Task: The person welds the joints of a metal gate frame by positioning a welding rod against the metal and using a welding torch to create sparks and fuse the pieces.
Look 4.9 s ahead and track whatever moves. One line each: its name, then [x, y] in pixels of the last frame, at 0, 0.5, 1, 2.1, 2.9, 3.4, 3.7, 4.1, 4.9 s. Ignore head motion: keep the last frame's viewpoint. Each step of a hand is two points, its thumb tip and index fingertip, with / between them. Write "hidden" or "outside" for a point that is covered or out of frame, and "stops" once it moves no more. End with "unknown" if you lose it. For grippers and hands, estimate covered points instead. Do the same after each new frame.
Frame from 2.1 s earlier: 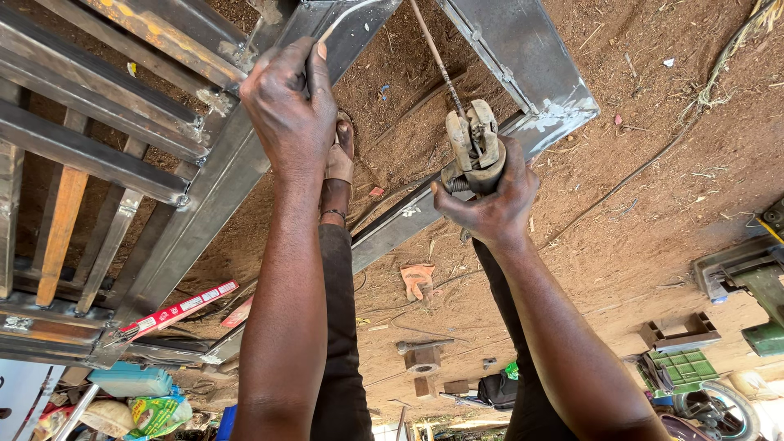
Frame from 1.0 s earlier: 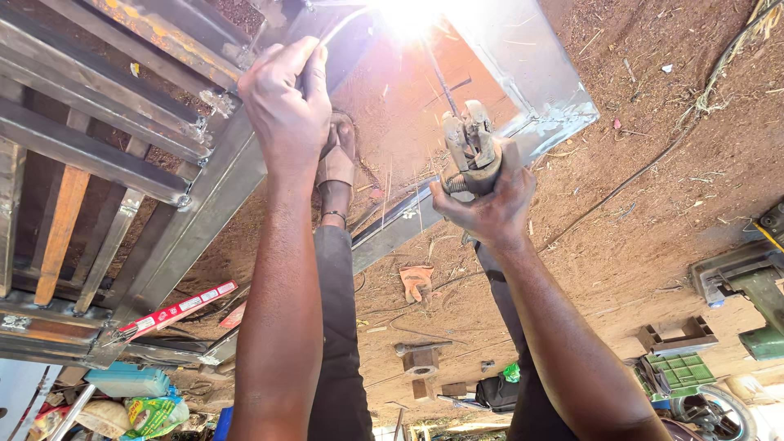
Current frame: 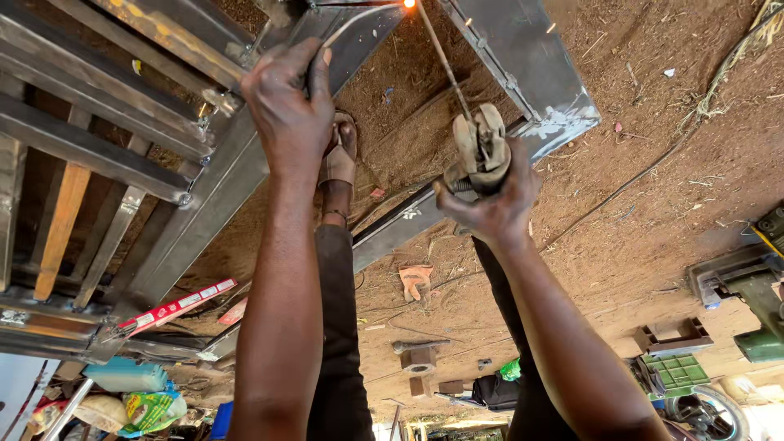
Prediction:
welding electrode holder with electrode: [483, 149] [504, 151] [504, 149] [482, 145] [480, 145] [487, 148] [482, 142] [495, 152] [499, 145]
thin loose welding rod: [356, 18] [353, 15] [341, 15] [339, 17] [339, 14] [337, 15] [336, 16] [337, 16] [321, 11]
left hand: [323, 48]/[317, 40] [316, 41]/[311, 36] [292, 32]/[283, 36] [306, 29]/[299, 41] [308, 28]/[298, 36] [302, 24]/[295, 37] [301, 29]/[295, 38] [301, 33]/[299, 43] [282, 9]/[289, 30]
right hand: [443, 169]/[482, 141] [450, 174]/[511, 131] [452, 182]/[511, 132] [442, 177]/[488, 134] [442, 176]/[484, 136] [448, 175]/[489, 142] [443, 173]/[485, 136] [449, 175]/[505, 144] [448, 178]/[503, 133]

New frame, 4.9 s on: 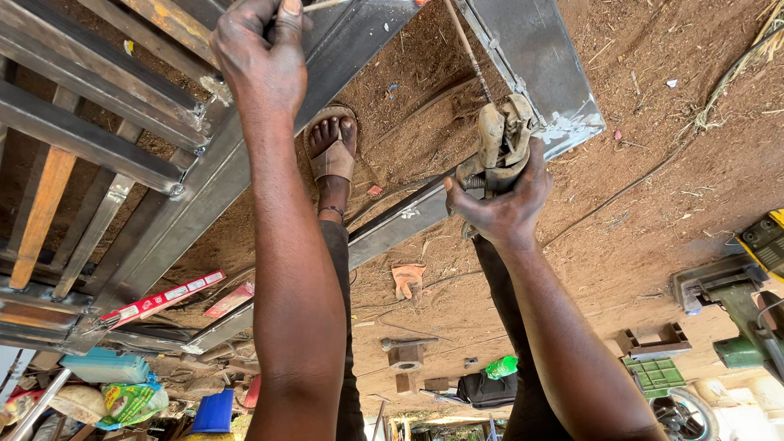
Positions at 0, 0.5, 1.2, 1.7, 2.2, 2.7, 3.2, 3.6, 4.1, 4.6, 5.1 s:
welding electrode holder with electrode: [503, 147] [505, 148] [509, 148] [511, 151] [512, 148] [525, 151] [525, 148] [533, 141] [533, 142] [524, 153] [522, 155]
thin loose welding rod: [333, 2] [359, 7] [358, 3] [361, 13] [368, 2] [361, 3] [368, 5] [355, 8] [360, 10] [355, 8] [350, 3]
left hand: outside/[299, 19] [310, 15]/[298, 32] outside/[289, 4] [300, 3]/[288, 4] outside outside outside [302, 2]/[295, 16] [309, 14]/[297, 36] [303, 5]/[287, 12] outside
right hand: [451, 177]/[508, 135] [451, 178]/[508, 134] [454, 178]/[517, 131] [457, 178]/[532, 134] [459, 176]/[531, 135] [469, 181]/[541, 136] [468, 180]/[540, 135] [474, 177]/[555, 131] [473, 174]/[543, 132] [469, 183]/[546, 142] [468, 189]/[548, 151]

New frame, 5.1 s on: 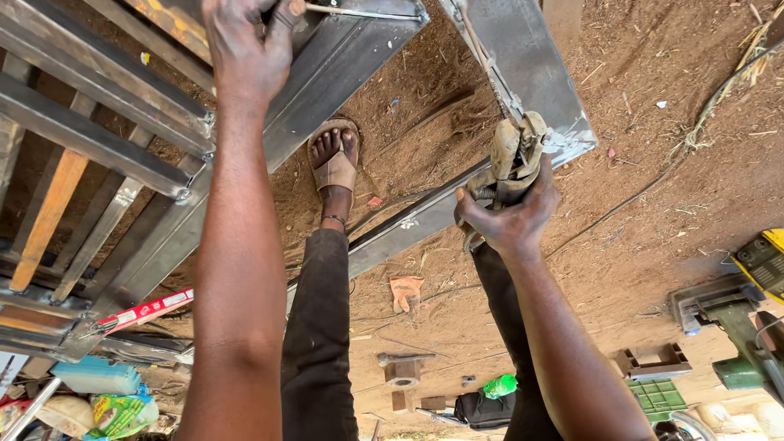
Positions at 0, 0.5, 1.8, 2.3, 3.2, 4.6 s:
welding electrode holder with electrode: [517, 158] [518, 158] [480, 149] [474, 149] [477, 146] [473, 140]
left hand: [296, 7]/[276, 4] [300, 8]/[284, 33] [299, 5]/[287, 9] [302, 5]/[289, 10] [301, 4]/[289, 7] outside
right hand: [465, 192]/[541, 153] [465, 190]/[526, 147] [445, 178]/[487, 143] [439, 178]/[482, 142] [442, 179]/[488, 149] [440, 167]/[477, 135]

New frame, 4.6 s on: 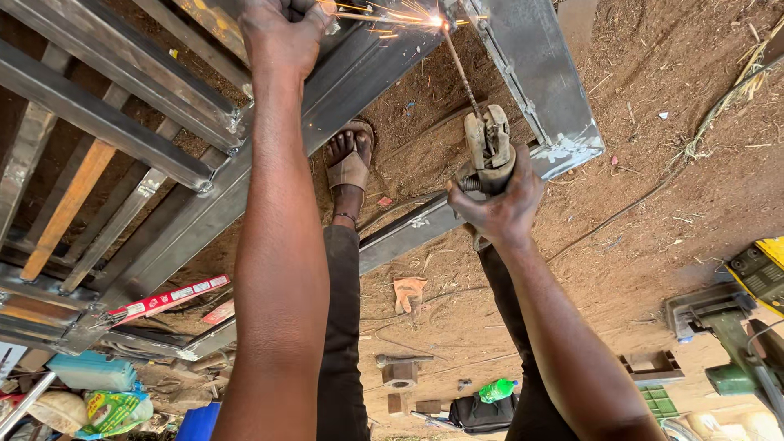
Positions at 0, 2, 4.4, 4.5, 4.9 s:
welding electrode holder with electrode: [490, 149] [501, 169] [520, 174] stops
thin loose welding rod: [372, 18] [377, 41] hidden hidden hidden
left hand: [332, 4]/outside [329, 20]/[307, 16] unknown
right hand: [456, 174]/[495, 145] [458, 187]/[489, 166] [470, 204]/[524, 164] stops

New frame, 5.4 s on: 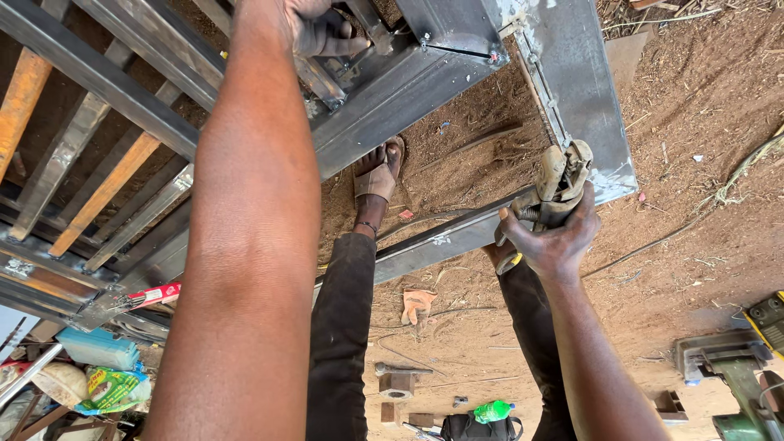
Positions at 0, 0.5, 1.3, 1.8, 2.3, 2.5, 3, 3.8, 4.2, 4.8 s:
welding electrode holder with electrode: [561, 183] [561, 184] [567, 183] [562, 183] [562, 184] [561, 183] [566, 181] [576, 205] [573, 211] [559, 211]
thin loose welding rod: hidden hidden hidden hidden [318, 6] [304, 10] [385, 82] [350, 96] [348, 89] [315, 96]
left hand: [370, 16]/[360, 9] [376, 3]/outside [386, 2]/outside outside outside [333, 11]/[326, 1] [364, 137]/[359, 108] [288, 188]/[274, 167] [308, 73]/[318, 55] [300, 66]/[311, 59]
right hand: [509, 211]/[575, 175] [506, 211]/[563, 176] [512, 211]/[566, 175] [509, 212]/[564, 175] [511, 213]/[566, 177] [510, 213]/[565, 174] [513, 211]/[568, 172] [524, 231]/[581, 199] [518, 234]/[588, 206] [507, 231]/[569, 205]

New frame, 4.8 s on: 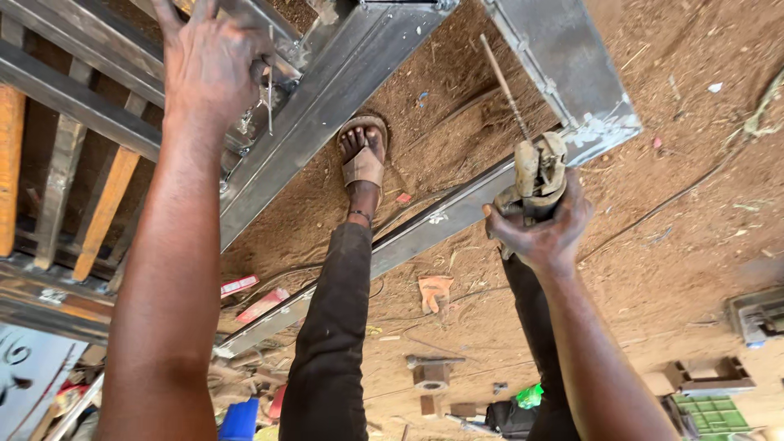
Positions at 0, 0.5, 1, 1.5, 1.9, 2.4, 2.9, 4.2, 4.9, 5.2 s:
welding electrode holder with electrode: [540, 175] [539, 183] [534, 189] [536, 189] [483, 188] [460, 153] [460, 154] [455, 152] stops
thin loose welding rod: [270, 98] [287, 99] [309, 66] [342, 18] [350, 34] [373, 17] outside [387, 3] stops
left hand: [254, 70]/[262, 61] [275, 49]/[243, 4] [265, 42]/[255, 30] [303, 34]/[288, 10] [304, 58]/[310, 49] [342, 24]/[343, 18] [346, 2]/outside [347, 8]/[341, 18] stops
right hand: [490, 204]/[549, 167] [492, 208]/[542, 176] [491, 210]/[536, 177] [485, 207]/[537, 172] [465, 221]/[500, 174] [422, 172]/[468, 141] [417, 168]/[472, 144] [419, 165]/[469, 143] [418, 160]/[464, 141] [418, 159]/[463, 141]

